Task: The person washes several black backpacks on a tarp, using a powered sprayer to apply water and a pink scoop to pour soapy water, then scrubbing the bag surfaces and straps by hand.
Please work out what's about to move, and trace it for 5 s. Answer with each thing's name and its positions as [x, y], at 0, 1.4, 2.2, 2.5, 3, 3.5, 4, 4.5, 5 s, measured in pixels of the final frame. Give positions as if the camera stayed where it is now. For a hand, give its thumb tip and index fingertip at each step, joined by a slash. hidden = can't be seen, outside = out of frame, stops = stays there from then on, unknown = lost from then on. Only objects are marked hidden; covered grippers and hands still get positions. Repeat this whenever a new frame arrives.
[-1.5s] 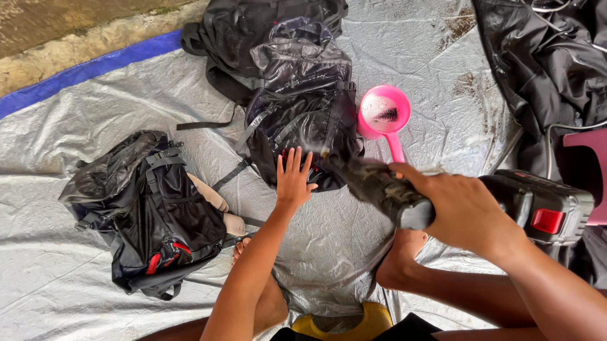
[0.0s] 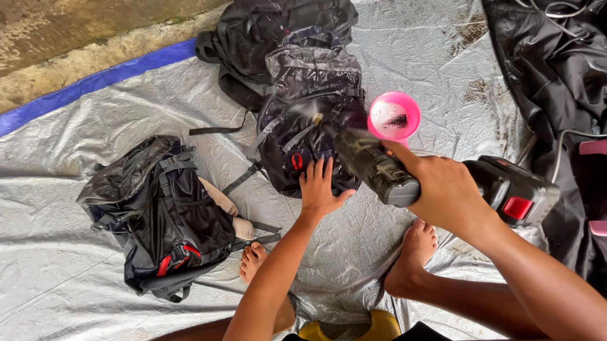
cordless power sprayer: [427, 178] [434, 158] [446, 153] [444, 160] [438, 168] [420, 165] [408, 164] [425, 165] [411, 176]
navy backpack with beige padding: [311, 121] [302, 133] [287, 142] [288, 143] [285, 141] [287, 142] [299, 142] stops
left hand: [355, 194]/[329, 161] [275, 172]/[270, 153] [320, 182]/[295, 164] [364, 141]/[351, 118] [337, 162]/[333, 155] [319, 164]/[272, 144] [326, 183]/[291, 147] [314, 192]/[303, 173] [307, 192]/[303, 171]
right hand: [410, 194]/[388, 145] [423, 172]/[385, 108] [428, 164]/[399, 101] [431, 169]/[395, 112] [423, 182]/[384, 122] [399, 175]/[371, 118] [380, 175]/[365, 118] [406, 175]/[382, 127] [396, 195]/[363, 147]

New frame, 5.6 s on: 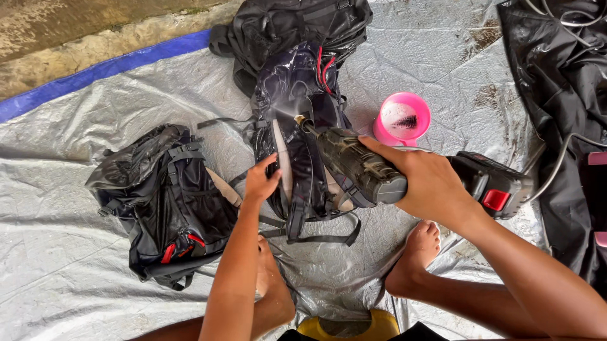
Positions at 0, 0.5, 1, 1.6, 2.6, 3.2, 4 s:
cordless power sprayer: [406, 178] [415, 176] [415, 189] [400, 216] [413, 171] [436, 175] [456, 209]
left hand: [282, 176]/[279, 155] [303, 167]/[296, 164] [278, 130]/[273, 132] [265, 160]/[284, 136] [289, 173]/[277, 155] [336, 177]/[323, 145] [327, 169]/[315, 131]
right hand: [392, 195]/[361, 139] [407, 190]/[372, 142] [398, 206]/[362, 157] [395, 235]/[346, 200] [397, 183]/[376, 133] [421, 187]/[393, 138] [444, 222]/[391, 183]

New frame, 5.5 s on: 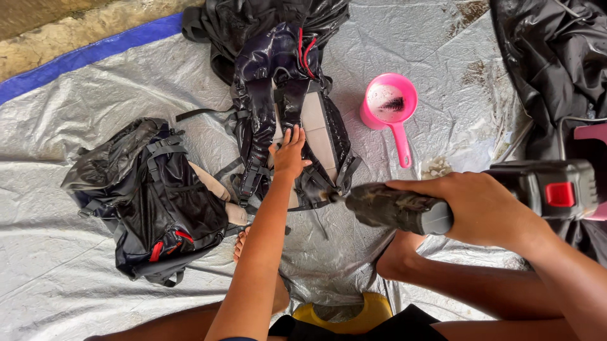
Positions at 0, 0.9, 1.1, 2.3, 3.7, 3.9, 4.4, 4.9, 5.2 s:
cordless power sprayer: [453, 204] [420, 177] [416, 161] [420, 146] [427, 141] [424, 137] [428, 151] stops
small black scrub brush: [393, 105] [393, 105] [393, 105] [393, 105] [393, 105] [393, 105] [392, 107] [381, 106] [376, 105]
left hand: [308, 162]/[302, 130] [300, 158]/[284, 148] [305, 160]/[292, 152] [357, 138]/[357, 119] [408, 160]/[410, 131] [403, 149]/[409, 127] [402, 204]/[402, 196] [338, 189]/[312, 153] [340, 184]/[312, 150]
right hand: [431, 213]/[384, 183] [416, 196]/[364, 146] [400, 172]/[379, 115] [407, 145]/[409, 116] [411, 153]/[413, 129] [409, 157]/[416, 132] [389, 121]/[389, 113] [376, 116]/[384, 104] [371, 118]/[377, 111]

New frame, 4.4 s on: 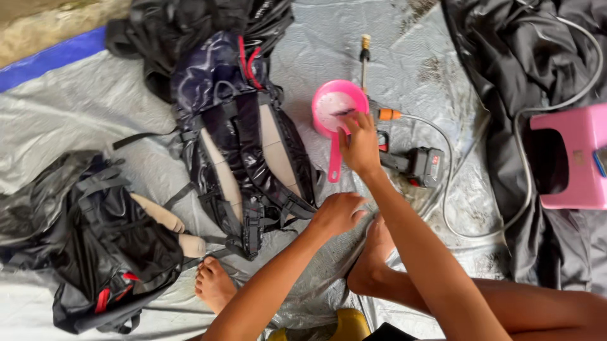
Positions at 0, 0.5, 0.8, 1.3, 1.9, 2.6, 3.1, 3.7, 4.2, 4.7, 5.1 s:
navy backpack with beige padding: [239, 140] [238, 132] [239, 132] [243, 141] [250, 156] [248, 152] [252, 155] [251, 153] [251, 155] stops
small black scrub brush: [343, 114] [336, 111] [328, 111] [313, 111] [268, 202] [268, 162] [261, 161] [259, 140] [258, 159] [263, 165] [264, 141]
left hand: [365, 213]/[364, 205] [296, 206]/[264, 169] [298, 200]/[265, 167] [301, 218]/[272, 179] [276, 237]/[254, 194] [271, 212]/[259, 175] [274, 210]/[261, 182] [277, 208]/[262, 179] [275, 209]/[259, 179] [274, 211]/[260, 180] [275, 206]/[261, 171]
right hand: [341, 129]/[340, 120] [332, 122]/[339, 108] [327, 124]/[334, 115] [308, 121]/[316, 102] [270, 212]/[263, 191] [259, 170]/[263, 154] [259, 173]/[258, 156] [254, 151]/[250, 134] [256, 170]/[250, 154] [259, 176]/[257, 159] [261, 159]/[255, 142]

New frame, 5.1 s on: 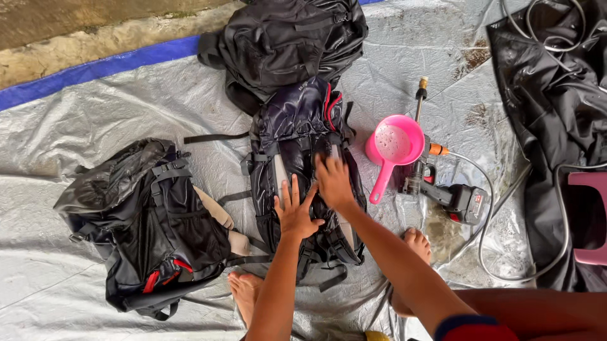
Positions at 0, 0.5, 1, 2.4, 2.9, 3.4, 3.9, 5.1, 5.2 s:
small black scrub brush: [324, 157] [316, 150] [315, 140] [325, 185] [323, 179] [321, 151] [330, 127] [328, 137] [327, 170]
right hand: [317, 173]/[315, 157] [322, 163]/[310, 150] [322, 153]/[313, 141] [325, 195]/[325, 175] [324, 182]/[325, 164] [321, 161]/[316, 147] [323, 135]/[325, 119] [324, 145]/[322, 129] [321, 179]/[322, 161]

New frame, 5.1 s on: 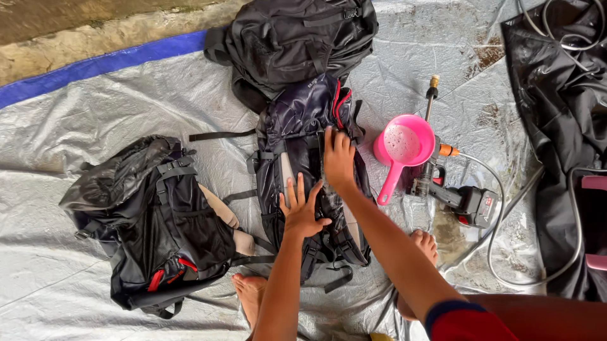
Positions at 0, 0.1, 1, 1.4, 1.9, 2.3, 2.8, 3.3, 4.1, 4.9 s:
small black scrub brush: [334, 135] [333, 168] [329, 133] [331, 189] [329, 187] [324, 129] [384, 132] [398, 129] [335, 163] [331, 196]
left hand: [331, 219]/[319, 181] [329, 221]/[318, 181] [330, 218]/[319, 180] [324, 220]/[318, 182] [322, 219]/[317, 183] [330, 219]/[319, 181] [324, 218]/[317, 192] [314, 210]/[313, 192] [331, 223]/[326, 192] [325, 221]/[323, 192]
right hand: [330, 144]/[328, 127] [326, 178]/[327, 159] [328, 141]/[322, 126] [331, 201]/[325, 183] [328, 197]/[322, 178] [323, 138]/[319, 121] [378, 137]/[385, 125] [398, 130]/[402, 133] [327, 172]/[327, 154] [325, 208]/[324, 189]

